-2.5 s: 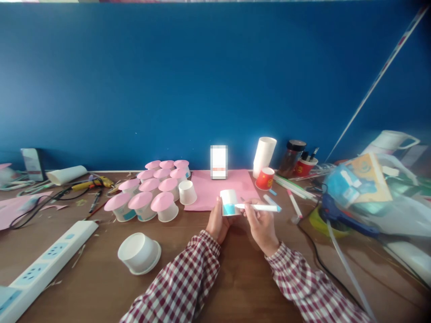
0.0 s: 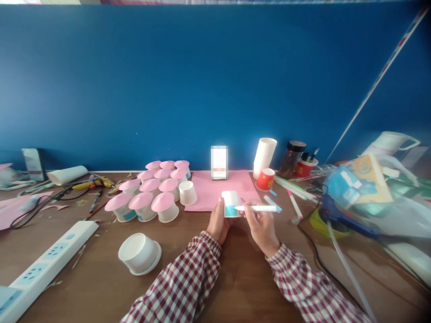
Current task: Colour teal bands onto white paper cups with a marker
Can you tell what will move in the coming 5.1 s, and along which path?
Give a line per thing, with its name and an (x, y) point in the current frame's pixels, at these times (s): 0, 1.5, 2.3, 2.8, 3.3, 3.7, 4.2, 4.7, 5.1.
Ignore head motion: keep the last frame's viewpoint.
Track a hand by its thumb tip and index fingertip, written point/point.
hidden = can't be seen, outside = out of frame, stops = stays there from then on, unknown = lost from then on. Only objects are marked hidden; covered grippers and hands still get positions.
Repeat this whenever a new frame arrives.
left hand: (223, 196)/(238, 198) (223, 196)/(237, 197) (223, 196)/(237, 198) (221, 196)/(236, 199) (220, 195)/(235, 198) (220, 195)/(234, 198) (221, 197)/(232, 197) stops
right hand: (246, 206)/(243, 208) (246, 204)/(244, 208) (247, 205)/(244, 207) (246, 206)/(244, 211) (245, 206)/(243, 212) (247, 204)/(244, 211) (255, 200)/(250, 196) (252, 203)/(248, 195) (251, 203)/(247, 195)

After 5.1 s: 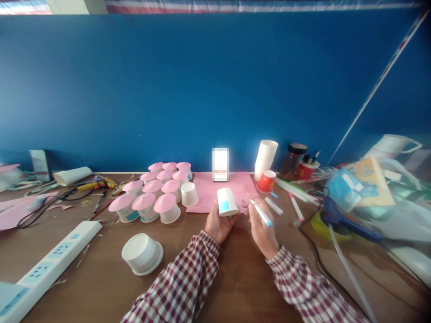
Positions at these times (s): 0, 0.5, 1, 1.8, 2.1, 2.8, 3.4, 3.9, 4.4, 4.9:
white paper cup with teal patch: (227, 202) (229, 202) (230, 203) (231, 205) (233, 207) stops
left hand: (217, 198)/(230, 198) (220, 197)/(232, 197) (222, 198)/(233, 197) (221, 197)/(236, 199) (225, 198)/(240, 200) stops
right hand: (252, 204)/(248, 197) (251, 205)/(246, 197) (249, 205)/(245, 198) (250, 207)/(245, 198) (253, 204)/(248, 203) stops

